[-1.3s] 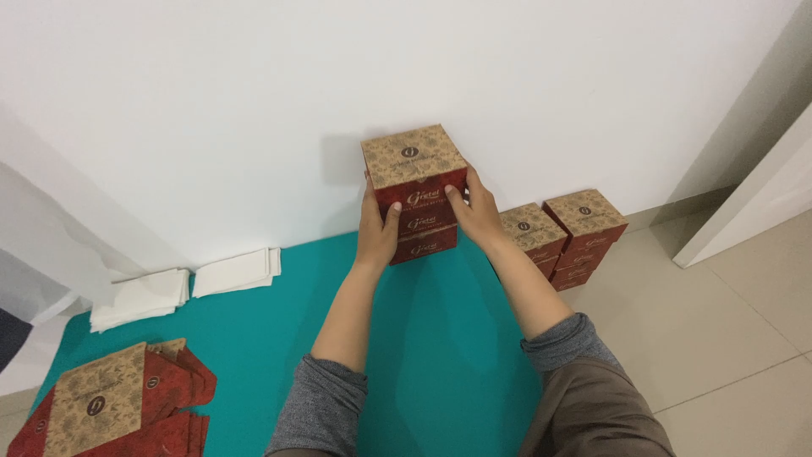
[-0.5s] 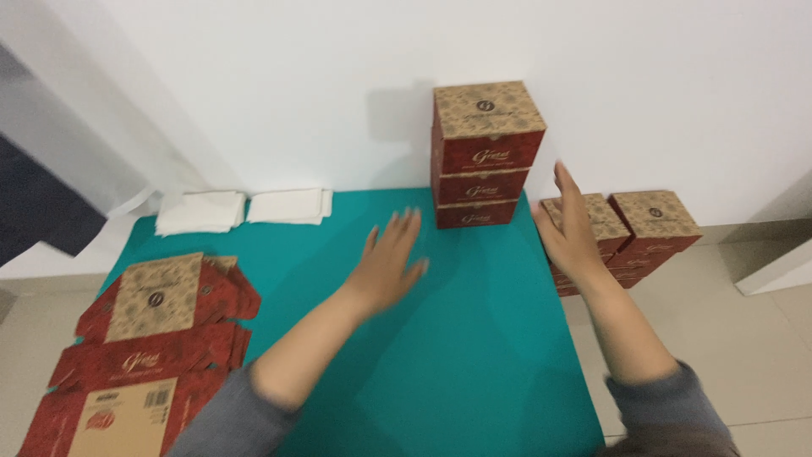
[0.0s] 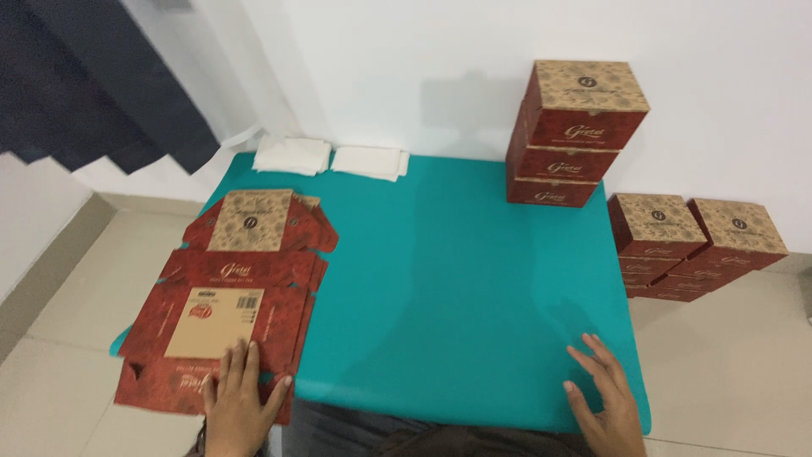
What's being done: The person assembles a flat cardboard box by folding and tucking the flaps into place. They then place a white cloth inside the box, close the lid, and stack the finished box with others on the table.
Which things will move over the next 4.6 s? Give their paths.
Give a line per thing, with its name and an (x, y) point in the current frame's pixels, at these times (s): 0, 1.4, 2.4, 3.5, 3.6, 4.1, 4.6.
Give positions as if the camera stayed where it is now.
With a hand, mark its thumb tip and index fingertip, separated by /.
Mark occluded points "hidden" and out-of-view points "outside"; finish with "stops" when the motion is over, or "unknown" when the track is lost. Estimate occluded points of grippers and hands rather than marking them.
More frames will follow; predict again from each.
flat die-cut cardboard box blank: (226, 292) (363, 161) (453, 290) (446, 290) (447, 289) (443, 289) (446, 281)
left hand: (290, 383)/(253, 343) (182, 118)/(199, 102) (363, 347)/(359, 351) (464, 406)/(476, 379) (462, 405)/(473, 379) (462, 405)/(475, 380) (405, 405)/(412, 370)
right hand: (569, 382)/(568, 349) (531, 419)/(519, 388) (549, 376)/(544, 342) (479, 435)/(487, 380) (471, 419)/(483, 363) (477, 451)/(489, 393) (481, 394)/(505, 355)

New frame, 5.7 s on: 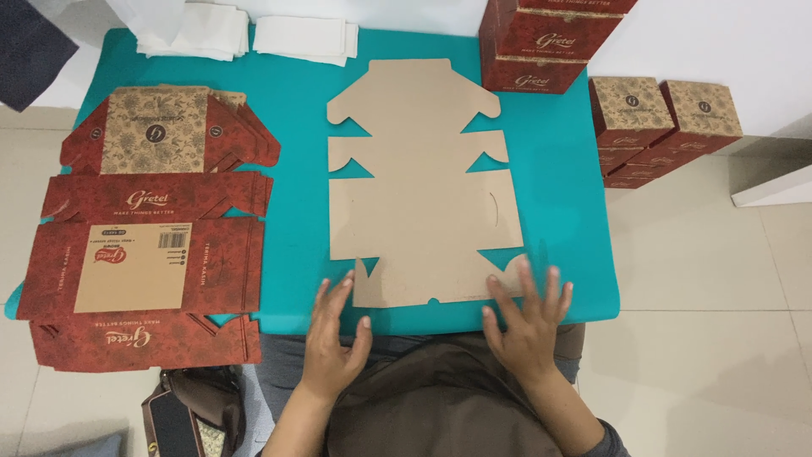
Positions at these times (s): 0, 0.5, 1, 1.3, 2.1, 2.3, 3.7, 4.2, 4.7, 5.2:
flat die-cut cardboard box blank: (419, 183) (423, 180) (424, 184) (420, 186) (403, 183) (403, 179) (402, 185) (414, 183) (410, 180) (407, 186)
left hand: (365, 319)/(351, 284) (410, 337)/(414, 288) (425, 308)/(418, 257) (390, 305)/(383, 275) (442, 294)/(439, 259) (443, 287)/(435, 240) (349, 282)/(317, 252) (391, 284)/(399, 240) (399, 238)/(386, 188) (388, 206)/(385, 155)
right hand: (485, 307)/(490, 279) (432, 334)/(431, 292) (436, 332)/(433, 291) (473, 312)/(475, 284) (452, 279)/(450, 227) (452, 300)/(439, 248) (447, 294)/(461, 248) stops

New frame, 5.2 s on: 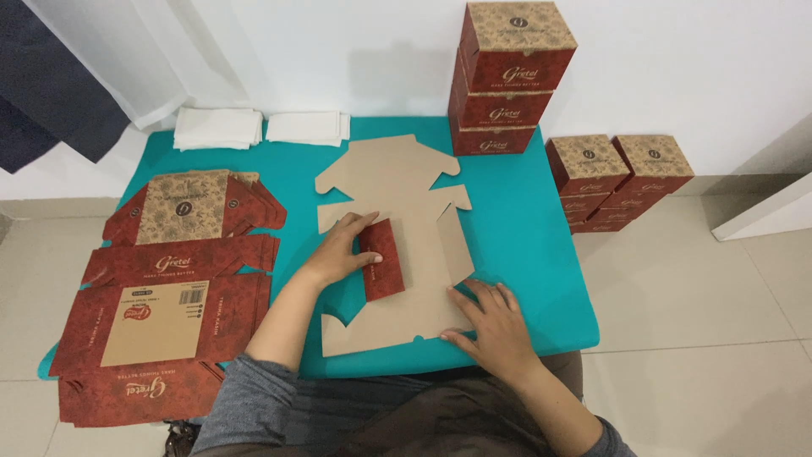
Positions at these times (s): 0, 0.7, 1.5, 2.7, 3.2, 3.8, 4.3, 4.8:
flat die-cut cardboard box blank: (395, 235) (397, 248) (395, 271) (377, 275) (366, 280) (411, 259) (409, 253) (402, 252)
left hand: (382, 256)/(377, 213) (389, 304)/(389, 287) (434, 308)/(440, 284) (435, 362)/(436, 317) (413, 360)/(411, 314) (343, 351)/(342, 319) (382, 361)/(384, 326) (424, 354)/(421, 331)
right hand: (442, 334)/(449, 291) (498, 254)/(510, 217) (489, 228)/(473, 201) (443, 274)/(440, 229) (430, 377)/(413, 324) (496, 221)/(470, 211) (497, 264)/(499, 230) (446, 305)/(436, 262)

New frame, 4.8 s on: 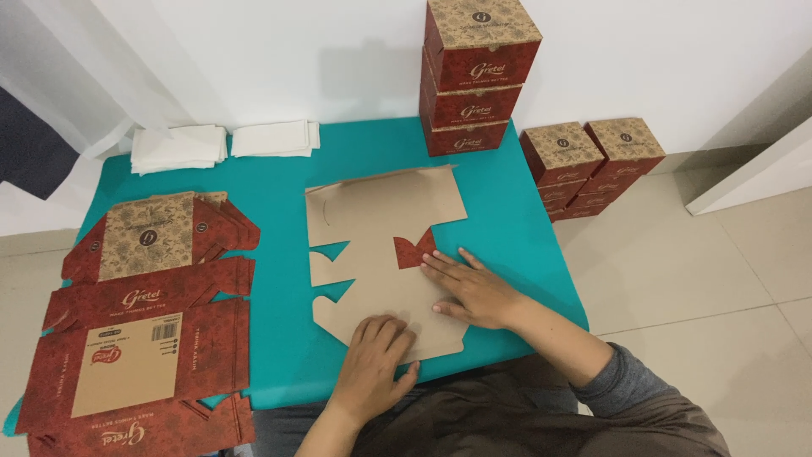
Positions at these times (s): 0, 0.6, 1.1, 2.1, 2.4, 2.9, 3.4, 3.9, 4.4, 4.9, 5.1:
left hand: (417, 362)/(413, 339) (419, 363)/(412, 341) (418, 363)/(411, 342) (421, 366)/(425, 318) (420, 364)/(420, 325) (400, 347)/(399, 334) (392, 384)/(389, 342) (348, 372)/(338, 345) (345, 364)/(344, 328) (366, 379)/(378, 335) (371, 353)/(375, 307)
right hand: (436, 308)/(422, 265) (422, 321)/(417, 268) (463, 296)/(472, 254) (431, 326)/(426, 277) (428, 331)/(435, 288) (470, 344)/(469, 314) (426, 386)/(427, 331) (440, 366)/(438, 350) (441, 373)/(433, 355) stops

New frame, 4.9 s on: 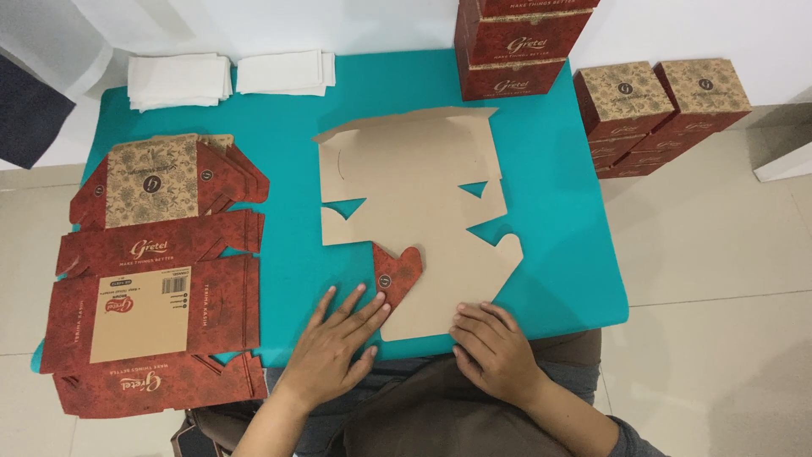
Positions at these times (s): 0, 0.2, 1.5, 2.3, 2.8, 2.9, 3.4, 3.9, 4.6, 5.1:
flat die-cut cardboard box blank: (414, 221) (415, 220) (399, 228) (402, 225) (409, 248) (415, 257) (409, 263) (384, 263) (374, 261) (368, 267)
left hand: (376, 349)/(391, 306) (383, 322)/(388, 275) (336, 295)/(316, 258) (372, 233)/(360, 188) (364, 292)/(386, 287) (394, 318)/(417, 326) (431, 337)/(445, 302) (425, 235)/(425, 182) (375, 317)/(377, 271) (380, 312)/(368, 262)
right hand: (453, 346)/(449, 331) (453, 346)/(448, 331) (450, 335)/(443, 325) (445, 339)/(440, 323) (537, 252)/(527, 241) (544, 229)/(535, 219) (504, 280)/(524, 201) (435, 319)/(451, 250) (421, 266)/(421, 209) (404, 343)/(416, 261)

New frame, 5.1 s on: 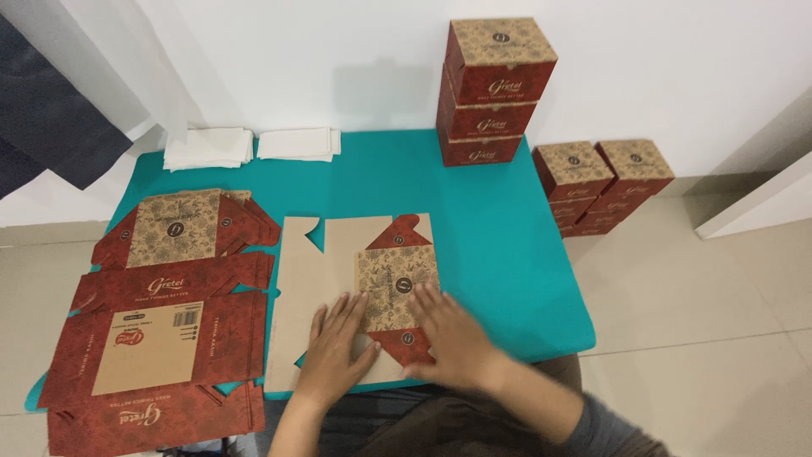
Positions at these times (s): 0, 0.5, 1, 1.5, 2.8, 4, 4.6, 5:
flat die-cut cardboard box blank: (368, 301) (372, 298) (428, 271) (379, 285) (379, 308) (415, 290) (412, 281) (410, 282)
left hand: (378, 342)/(368, 296) (371, 350)/(357, 298) (380, 356)/(378, 319) (371, 355)/(312, 306) (395, 346)/(394, 327) (351, 344)/(328, 296) (405, 359)/(398, 305) (367, 415)/(348, 343)
right hand: (400, 374)/(410, 296) (432, 327)/(427, 298) (547, 270)/(546, 297) (391, 367)/(381, 329) (438, 314)/(422, 301) (484, 321)/(496, 276) (432, 363)/(432, 309) (477, 400)/(488, 341)

